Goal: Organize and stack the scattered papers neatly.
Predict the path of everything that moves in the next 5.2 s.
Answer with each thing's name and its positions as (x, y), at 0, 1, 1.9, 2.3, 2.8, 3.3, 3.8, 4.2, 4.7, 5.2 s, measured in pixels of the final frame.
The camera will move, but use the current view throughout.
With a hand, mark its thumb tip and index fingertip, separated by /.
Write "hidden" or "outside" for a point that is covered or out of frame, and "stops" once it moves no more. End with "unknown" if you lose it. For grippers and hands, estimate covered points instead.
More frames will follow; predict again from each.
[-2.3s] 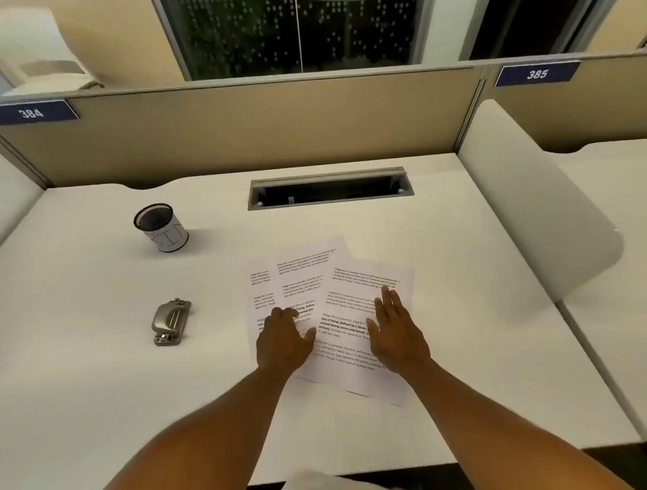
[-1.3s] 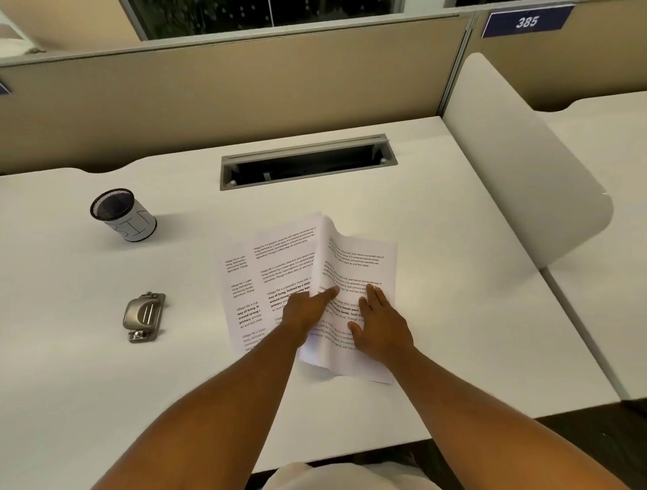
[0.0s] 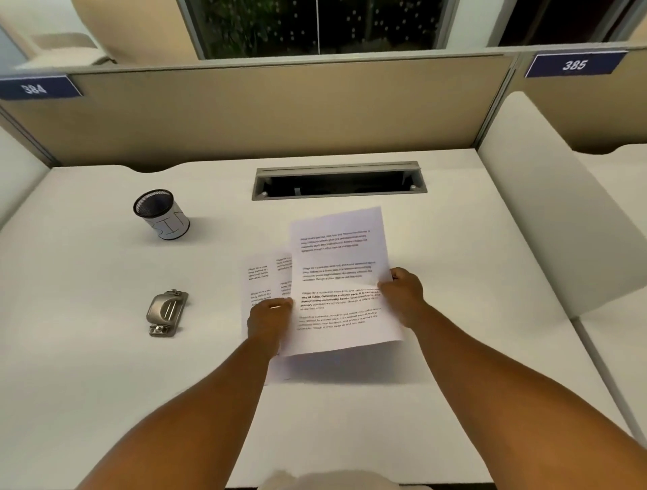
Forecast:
printed paper sheet: (339, 283) (357, 295) (332, 281) (324, 302) (320, 280) (326, 273) (338, 290) (340, 293) (331, 296) (321, 284)
printed paper sheet: (284, 283) (292, 270) (334, 259) (355, 254) (361, 259) (344, 191) (349, 204) (352, 206) (345, 209) hidden
printed paper sheet: (257, 288) (257, 288) (257, 288) (257, 288) (257, 288) (257, 288) (257, 288) (274, 300) (266, 292) (253, 243)
left hand: (288, 298)/(288, 301) (318, 304)/(277, 301) (284, 271)/(299, 266) (297, 290)/(292, 289) (287, 284)/(284, 273) (260, 281)/(258, 284) (287, 308)/(240, 312) (289, 313)/(253, 312) (269, 284)/(276, 281) (269, 269)/(285, 271)
right hand: (387, 286)/(380, 282) (394, 293)/(392, 286) (365, 269)/(372, 269) (354, 291)/(358, 288) (357, 273)/(369, 275) (367, 275)/(365, 267) (379, 286)/(372, 279) (380, 290)/(373, 282) (372, 294)/(366, 282) (363, 282)/(361, 277)

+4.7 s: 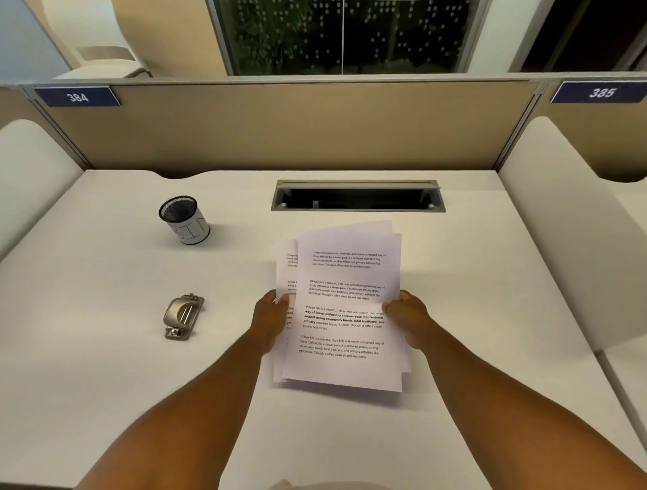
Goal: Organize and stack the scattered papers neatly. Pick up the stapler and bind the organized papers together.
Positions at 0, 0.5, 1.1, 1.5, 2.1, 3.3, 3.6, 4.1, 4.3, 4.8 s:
printed paper sheet: (346, 310) (336, 297) (329, 324) (329, 281) (321, 252) (331, 250) (332, 255) (334, 260) (334, 257) (337, 262)
printed paper sheet: (286, 303) (272, 260) hidden hidden hidden hidden hidden hidden hidden hidden
left hand: (284, 294)/(291, 292) (285, 280)/(301, 282) (306, 311)/(304, 307) (317, 266)/(324, 258) (295, 238)/(297, 234) (299, 236)/(297, 225) (300, 259)/(296, 250) (300, 260)/(298, 253) (301, 257)/(298, 251) (302, 261)/(302, 259)
right hand: (387, 311)/(381, 299) (378, 299)/(376, 293) (372, 323)/(369, 317) (363, 291)/(362, 293) (357, 267)/(362, 256) (371, 247)/(379, 236) (373, 259)/(379, 247) (376, 261)/(382, 251) (377, 256)/(384, 247) (382, 258)/(386, 253)

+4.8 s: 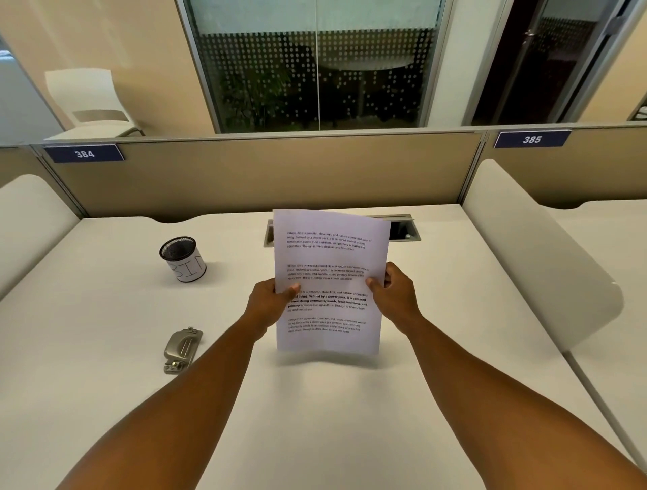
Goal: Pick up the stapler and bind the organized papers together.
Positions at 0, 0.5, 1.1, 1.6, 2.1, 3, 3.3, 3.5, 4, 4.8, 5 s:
printed paper sheet: (330, 284) (355, 257) (343, 254) (326, 268) (335, 276) (338, 290) (340, 293) (340, 296) (352, 270) (328, 256) (327, 252)
left hand: (299, 285)/(298, 284) (296, 279)/(292, 280) (303, 271)/(294, 262) (282, 267)/(278, 261) (292, 276)/(288, 268) (291, 291)/(289, 284) (293, 307)/(292, 294) (290, 301)/(291, 297) (287, 267)/(277, 265) (307, 258)/(299, 250) (307, 252)/(302, 244)
right hand: (369, 278)/(372, 273) (389, 271)/(392, 263) (369, 285)/(373, 267) (387, 293)/(395, 282) (389, 295)/(394, 288) (394, 292)/(396, 288) (396, 295)/(397, 292) (399, 288)/(399, 288) (406, 286)/(406, 282) (371, 301)/(375, 285) (379, 299)/(385, 289)

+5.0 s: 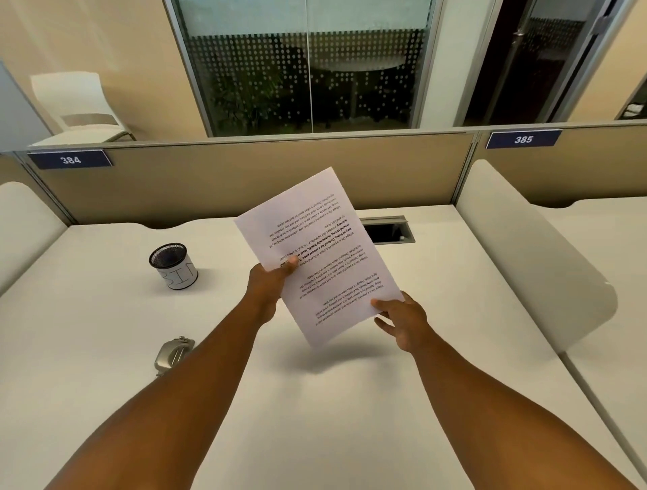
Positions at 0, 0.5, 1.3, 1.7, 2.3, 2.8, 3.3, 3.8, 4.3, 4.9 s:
printed paper sheet: (319, 258) (340, 269) (342, 285) (340, 283) (349, 276) (364, 254) (360, 248) (348, 245) (338, 265) (344, 292)
left hand: (300, 258)/(294, 250) (313, 266)/(311, 258) (312, 278)/(312, 272) (307, 277)/(308, 271) (303, 283)/(305, 280) (299, 283)/(298, 281) (302, 271)/(292, 262) (310, 280)/(301, 266) (295, 281)/(290, 272) (299, 301)/(295, 288)
right hand: (373, 304)/(379, 294) (376, 297)/(380, 291) (378, 298)/(380, 288) (377, 295)/(379, 286) (382, 286)/(384, 278) (387, 283)/(390, 272) (378, 279)/(383, 267) (364, 284)/(371, 266) (400, 285)/(412, 281) (397, 300)/(401, 293)

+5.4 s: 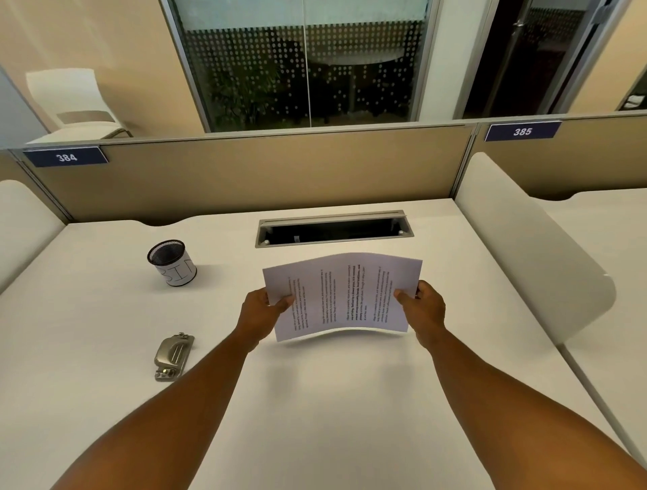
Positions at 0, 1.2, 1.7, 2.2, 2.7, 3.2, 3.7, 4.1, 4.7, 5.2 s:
printed paper sheet: (343, 294) (346, 300) (356, 277) (341, 274) (327, 275) (331, 294) (340, 313) (349, 315) (340, 322) (333, 322)
left hand: (291, 296)/(290, 287) (287, 290)/(284, 289) (288, 281)/(280, 279) (305, 275)/(299, 268) (302, 267)/(297, 260) (306, 274)/(305, 270) (317, 293)/(316, 291) (295, 297)/(294, 294) (192, 327)/(185, 327) (165, 342)/(166, 356)
right hand: (398, 291)/(403, 288) (404, 285)/(406, 283) (414, 286)/(416, 283) (389, 302)/(392, 288) (373, 311)/(376, 300) (378, 302)/(382, 295) (371, 302)/(372, 297) (376, 307)/(377, 299) (369, 317)/(366, 308) (360, 316)/(358, 309)

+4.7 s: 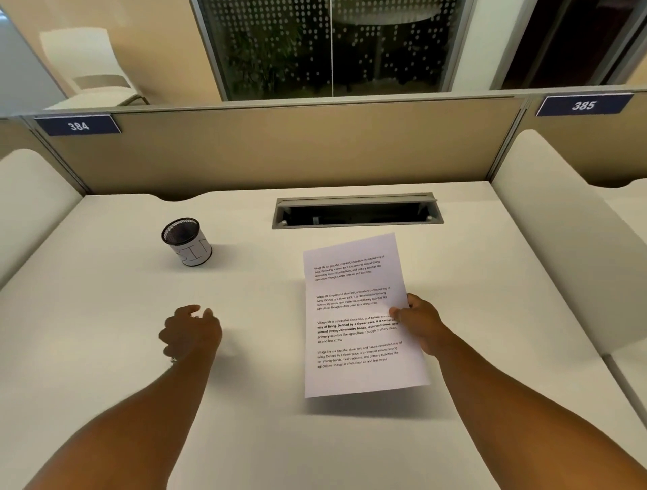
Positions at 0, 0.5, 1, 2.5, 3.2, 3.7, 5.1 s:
printed paper sheet: (361, 315) (353, 315) (351, 313) (363, 302) (374, 317) (377, 328) (373, 330)
metal hole punch (stapler): (191, 339) (192, 337) (191, 338) (309, 304) (324, 318) (329, 323) (328, 322)
left hand: (206, 312)/(199, 311) (180, 326)/(181, 338) (175, 326)/(182, 350) (299, 287)/(300, 304) (317, 304)/(313, 323) (322, 309)/(317, 328) (328, 311)/(324, 323)
right hand: (393, 312)/(390, 303) (383, 310)/(381, 302) (381, 308)/(380, 300) (396, 301)/(394, 294) (409, 314)/(404, 306) (408, 320)/(408, 314) (379, 322)/(386, 304)

